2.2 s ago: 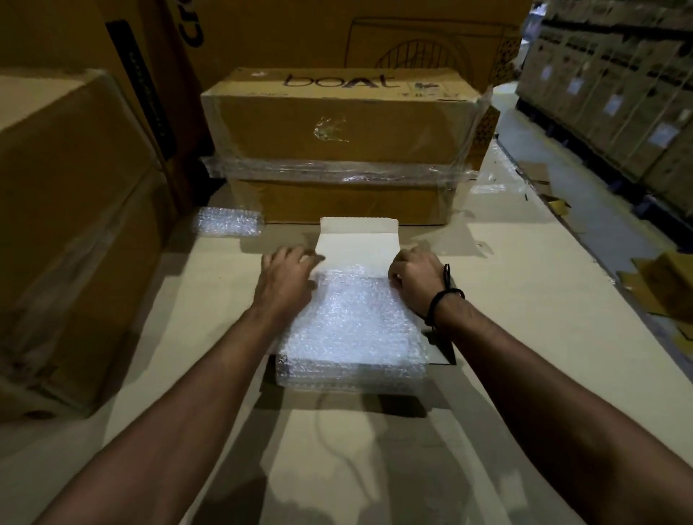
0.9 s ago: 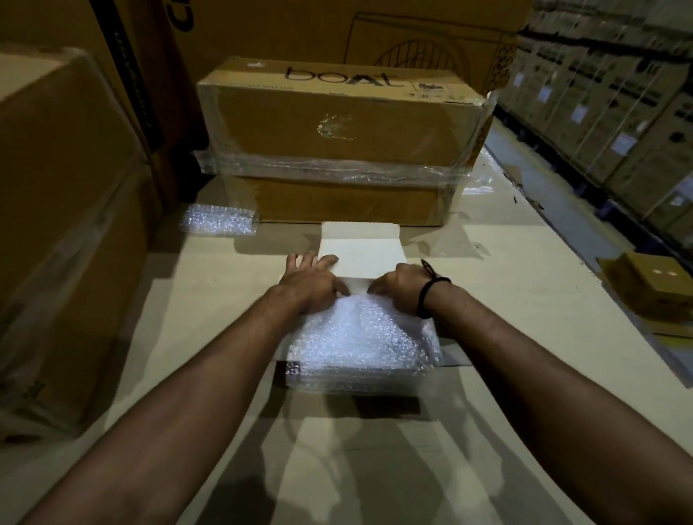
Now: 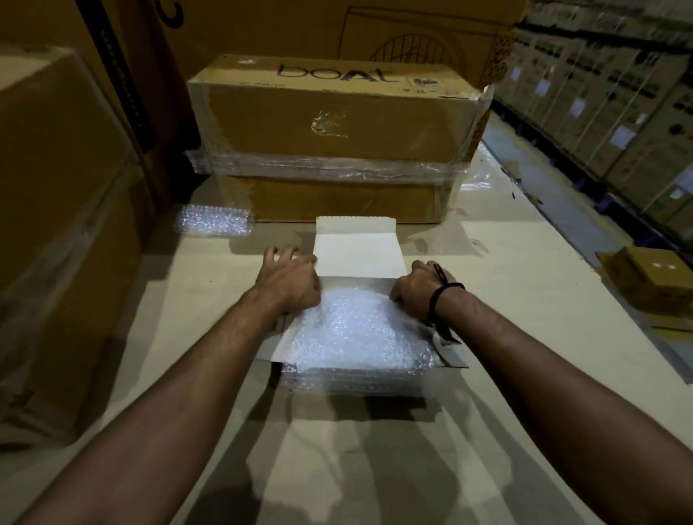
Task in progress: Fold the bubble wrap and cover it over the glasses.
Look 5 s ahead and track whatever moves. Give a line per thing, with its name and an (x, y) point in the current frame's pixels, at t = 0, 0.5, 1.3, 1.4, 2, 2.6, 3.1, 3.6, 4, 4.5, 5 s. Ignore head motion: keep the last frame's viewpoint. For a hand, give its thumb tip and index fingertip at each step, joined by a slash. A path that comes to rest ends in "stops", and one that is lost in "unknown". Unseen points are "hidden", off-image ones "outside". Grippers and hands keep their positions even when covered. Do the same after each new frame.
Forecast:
large bubble wrap sheet: (355, 336) (355, 332) (357, 331) (357, 330) (360, 331) (362, 329) (360, 328) (358, 327) (363, 323) (360, 320) (361, 316)
left hand: (314, 292)/(318, 289) (313, 304)/(318, 298) (330, 348)/(310, 322) (330, 345)/(312, 313) (337, 341)/(325, 344) (343, 355)/(327, 343) (349, 352)/(330, 359) (333, 356)/(332, 356) (328, 347)/(329, 349) (346, 354)/(314, 356) (329, 343)/(329, 346)
right hand: (404, 296)/(395, 297) (405, 313)/(415, 315) (403, 342)/(413, 335) (398, 347)/(413, 340) (394, 357)/(395, 362) (401, 353)/(396, 362) (393, 359)/(376, 362) (392, 366)/(384, 364) (408, 345)/(397, 351) (410, 347)/(384, 355) (397, 351)/(404, 338)

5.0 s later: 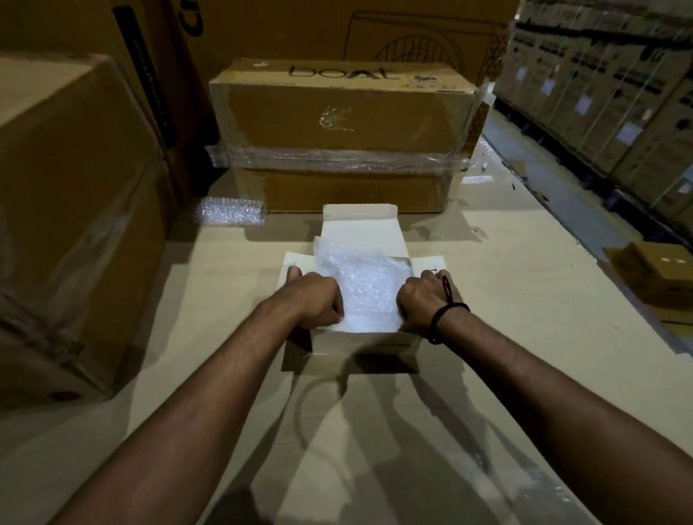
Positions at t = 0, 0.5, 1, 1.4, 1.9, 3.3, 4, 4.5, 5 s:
left hand: (337, 311)/(337, 315) (337, 324)/(331, 266) (332, 328)/(330, 282) (329, 328)/(342, 259) (332, 327)/(342, 269) (331, 329)/(338, 288) (323, 327)/(325, 297) (352, 324)/(340, 303) (352, 322)/(334, 308)
right hand: (399, 320)/(406, 308) (398, 326)/(406, 301) (401, 325)/(395, 282) (406, 328)/(383, 269) (395, 325)/(362, 270) (386, 325)/(359, 292) (395, 330)/(394, 282) (384, 319)/(365, 301) (394, 326)/(407, 298)

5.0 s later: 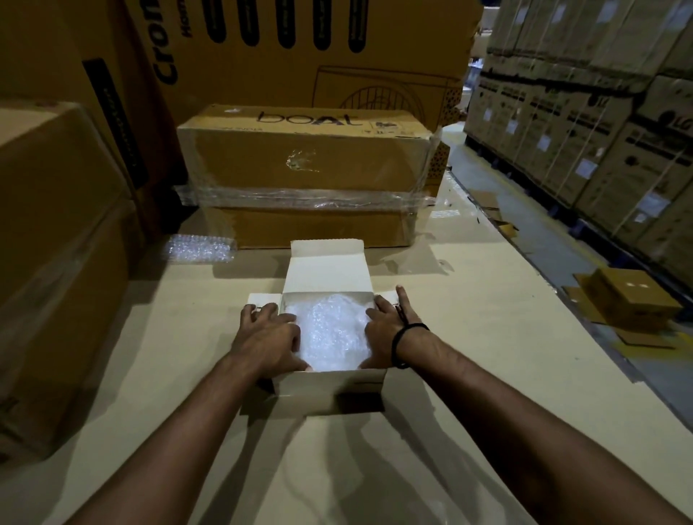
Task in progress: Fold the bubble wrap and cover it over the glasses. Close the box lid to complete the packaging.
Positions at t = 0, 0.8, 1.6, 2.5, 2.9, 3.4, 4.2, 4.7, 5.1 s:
left hand: (313, 362)/(297, 347) (261, 328)/(229, 307) (326, 341)/(312, 305) (326, 343)/(312, 305) (326, 337)/(310, 306) (311, 333)/(310, 306) (305, 327)/(298, 301) (279, 298)/(270, 275) (288, 299)/(285, 275)
right hand: (357, 364)/(372, 334) (366, 340)/(362, 314) (346, 318)/(343, 298) (359, 321)/(361, 306) (389, 326)/(384, 328) (341, 330)/(347, 305) (347, 250)/(364, 263) (361, 231)/(354, 222) (362, 293)/(355, 264)

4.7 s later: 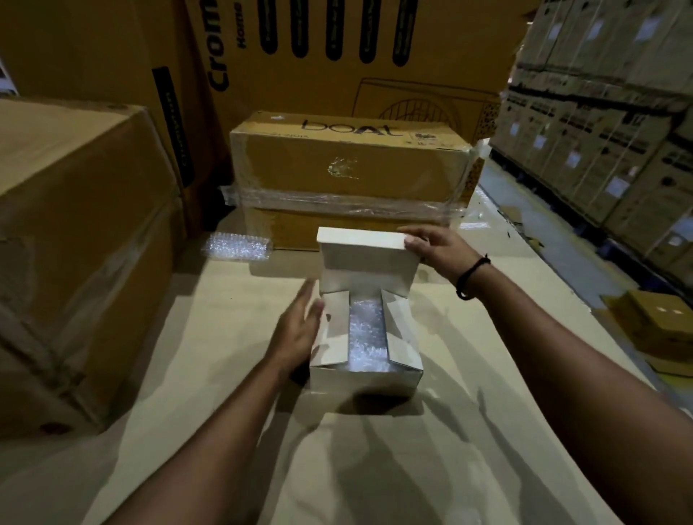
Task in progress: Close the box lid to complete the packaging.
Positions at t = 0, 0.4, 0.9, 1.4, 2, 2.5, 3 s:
small white cardboard box: (366, 333) (366, 341) (364, 347) (364, 344) (364, 341) (362, 328) (347, 295)
left hand: (322, 298)/(313, 275) (333, 299)/(331, 276) (331, 365)/(330, 340) (341, 322)/(339, 298) (336, 359)/(337, 334) (311, 362)/(319, 328) (311, 315)/(312, 293)
right hand: (405, 238)/(398, 228) (404, 298)/(399, 269) (400, 363)/(394, 337) (387, 319)/(390, 291) (376, 369)/(379, 348) (391, 360)/(387, 327) (368, 317)/(368, 294)

